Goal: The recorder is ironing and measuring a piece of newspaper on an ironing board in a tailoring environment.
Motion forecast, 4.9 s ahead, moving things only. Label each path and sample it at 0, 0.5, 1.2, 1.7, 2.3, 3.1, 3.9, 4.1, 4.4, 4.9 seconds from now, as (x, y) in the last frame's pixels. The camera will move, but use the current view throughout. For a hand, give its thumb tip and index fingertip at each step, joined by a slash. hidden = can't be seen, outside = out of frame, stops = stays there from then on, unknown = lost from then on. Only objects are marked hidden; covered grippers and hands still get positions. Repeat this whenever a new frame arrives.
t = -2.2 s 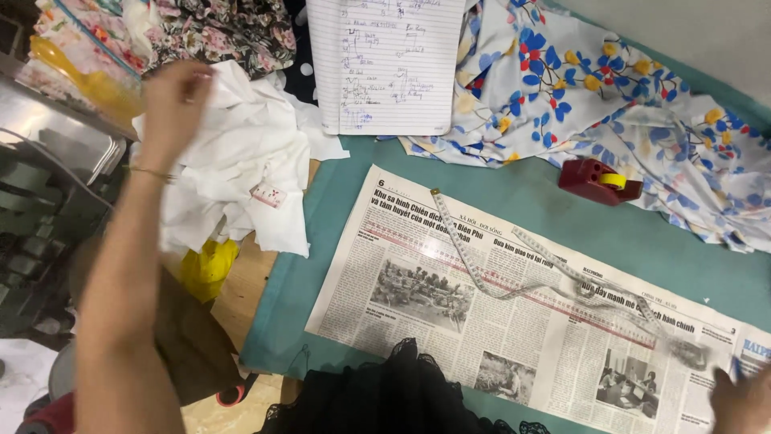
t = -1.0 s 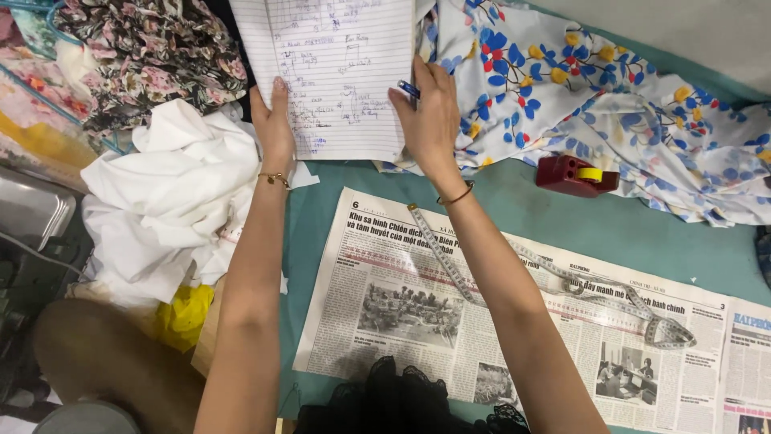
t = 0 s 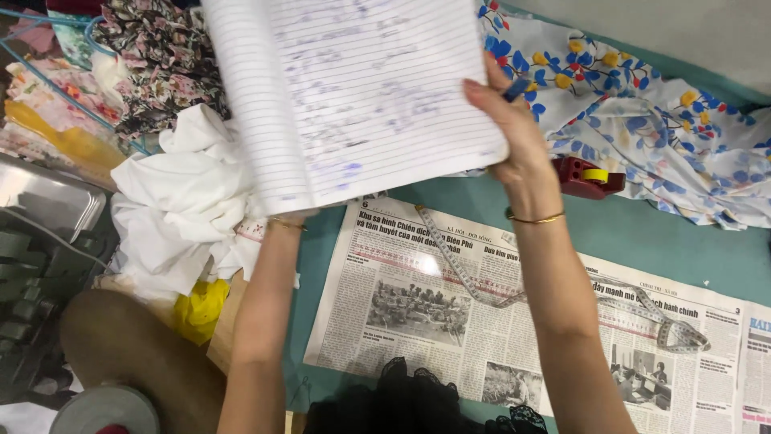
lined notebook with handwriting: (361, 96) (407, 87) (392, 88) (333, 68) (335, 59) (335, 59) (334, 69) stops
blue ballpoint pen: (516, 89) (552, 92) (592, 106) (448, 108) (461, 133) (484, 138) hidden hidden hidden hidden
left hand: (242, 119)/(269, 109) (309, 129)/(336, 124) (262, 109)/(246, 87) (226, 57)/(199, 32) (314, 110)/(248, 99) (378, 120)/(339, 73) (320, 110)/(241, 95) (300, 110)/(280, 107) (412, 164)/(410, 136) (313, 112)/(240, 105)
right hand: (464, 91)/(459, 50) (510, 89)/(508, 50) (540, 100)/(551, 49) (437, 113)/(453, 67) (419, 122)/(444, 93) (420, 130)/(443, 109) stops

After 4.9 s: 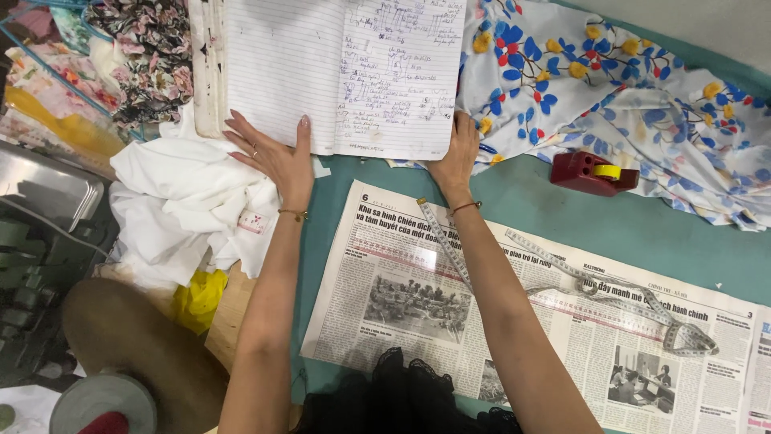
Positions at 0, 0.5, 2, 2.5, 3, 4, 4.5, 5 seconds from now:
left hand: (308, 120)/(233, 113) (315, 115)/(239, 104) (384, 152)/(387, 136) (299, 114)/(230, 114) (376, 128)/(328, 90) (326, 111)/(263, 95) (404, 157)/(405, 132) (275, 97)/(228, 89)
right hand: (421, 135)/(441, 117) (420, 135)/(440, 117) (426, 128)/(439, 120) (427, 127)/(436, 127) (428, 127)/(439, 120) (432, 120)/(447, 102) stops

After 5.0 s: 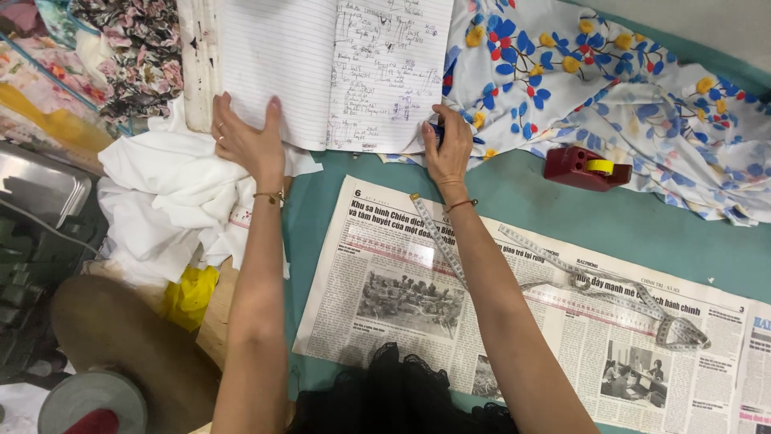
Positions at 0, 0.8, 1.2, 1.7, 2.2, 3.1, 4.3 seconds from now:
lined notebook with handwriting: (318, 72) (321, 72) (322, 75) (308, 76) (323, 79) (312, 77) (303, 80)
blue ballpoint pen: (438, 129) (453, 133) (347, 148) (333, 143) (444, 128) (314, 139) (383, 150)
left hand: (267, 100)/(221, 92) (263, 100)/(229, 100) (257, 109)/(271, 106) (266, 117)/(287, 113) (224, 104)/(238, 106) (244, 105)/(259, 97) (254, 114)/(257, 110)
right hand: (425, 121)/(435, 107) (407, 132)/(429, 108) (288, 166)/(308, 115) (283, 142)/(304, 94) (426, 120)/(441, 119) (253, 151)/(286, 89) (345, 140)/(358, 140)

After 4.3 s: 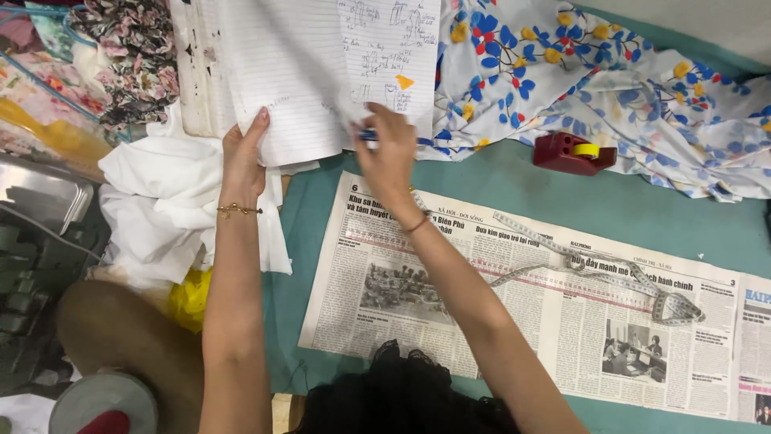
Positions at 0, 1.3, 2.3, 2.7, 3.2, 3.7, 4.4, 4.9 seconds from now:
lined notebook with handwriting: (311, 75) (311, 71) (316, 72) (315, 76) (312, 73) (305, 65) (296, 62) (304, 73)
blue ballpoint pen: (392, 137) (314, 138) (318, 136) (413, 135) (438, 148) (452, 146) (459, 133) (449, 224)
left hand: (264, 111)/(265, 108) (212, 96)/(246, 81) (202, 88)/(214, 86) (206, 91)/(217, 92) (315, 109)/(243, 95) (312, 107)/(236, 101) (306, 107)/(235, 101) (317, 134)/(258, 116)
right hand: (354, 130)/(367, 129) (270, 147)/(280, 88) (291, 133)/(282, 107) (384, 124)/(412, 92) (413, 148)/(423, 122) (421, 151)/(426, 132) (429, 142)/(427, 123) (425, 230)/(421, 204)

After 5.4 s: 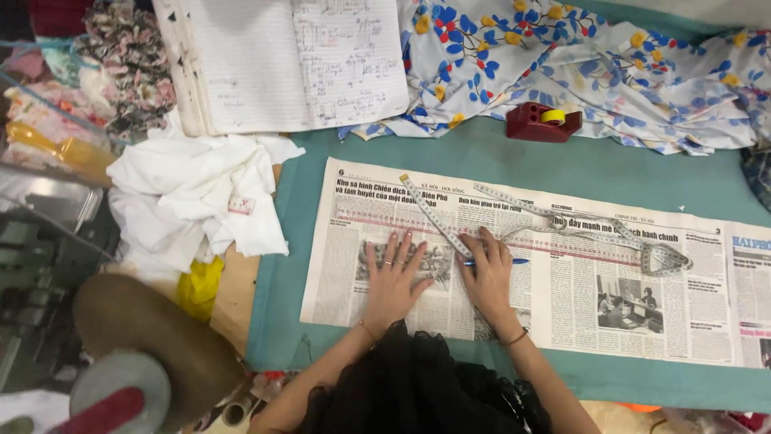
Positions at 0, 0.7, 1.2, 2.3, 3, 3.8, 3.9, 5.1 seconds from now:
blue ballpoint pen: (496, 262) (503, 263) (502, 283) (595, 302) (688, 308) outside outside (699, 354)
white measuring tape: (545, 230) (548, 233) (576, 243) (597, 238) (585, 290) (494, 291) (503, 294) (460, 283)
left hand: (432, 281)/(423, 243) (345, 298)/(317, 274) (434, 301)/(412, 282) (558, 310)/(586, 285) (454, 286)/(477, 274) (272, 286)/(280, 258) (308, 295)/(320, 274) (266, 260)/(265, 264)
right hand: (461, 260)/(464, 236) (466, 261)/(472, 246) (474, 287)/(474, 279) (570, 295)/(573, 281) (667, 290)/(656, 277) outside outside (678, 339)/(682, 312)

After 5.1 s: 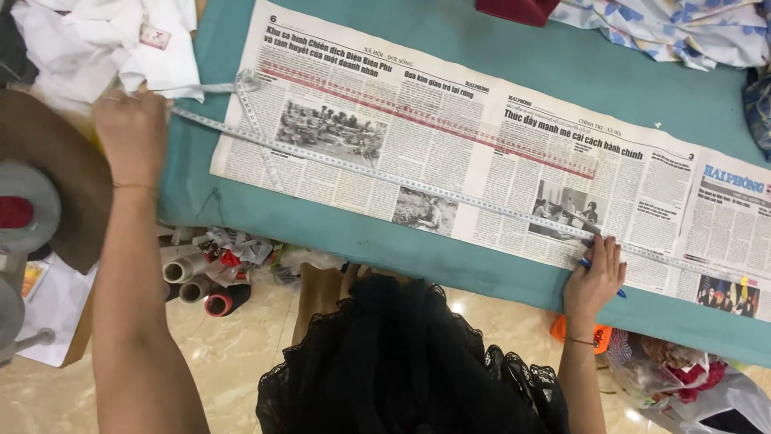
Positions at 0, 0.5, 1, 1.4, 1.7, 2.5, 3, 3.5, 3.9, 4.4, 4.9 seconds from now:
blue ballpoint pen: (602, 277) (602, 277) (605, 276) (627, 284) (641, 290) (659, 277) (692, 283) (664, 289) (658, 284) (657, 272) (659, 272)
white measuring tape: (373, 172) (366, 165) (383, 165) (392, 179) (405, 190) (418, 184) (425, 188) stops
left hand: (152, 107)/(152, 113) (38, 54)/(28, 34) (252, 153)/(231, 117) (278, 175)/(265, 143) (299, 191)/(287, 156) (288, 174)/(260, 149) (284, 176)/(264, 154) (249, 153)/(220, 140) (236, 152)/(227, 161) (229, 159)/(220, 167) (259, 173)/(243, 153)
right hand: (588, 262)/(598, 235) (587, 264)/(598, 236) (592, 258)/(601, 235) (612, 266)/(622, 244) (627, 274)/(639, 255) (647, 265)/(656, 249) (684, 272)/(691, 257) (655, 271)/(671, 254) (645, 263)/(660, 246) (645, 259)/(659, 236) (645, 258)/(655, 236)

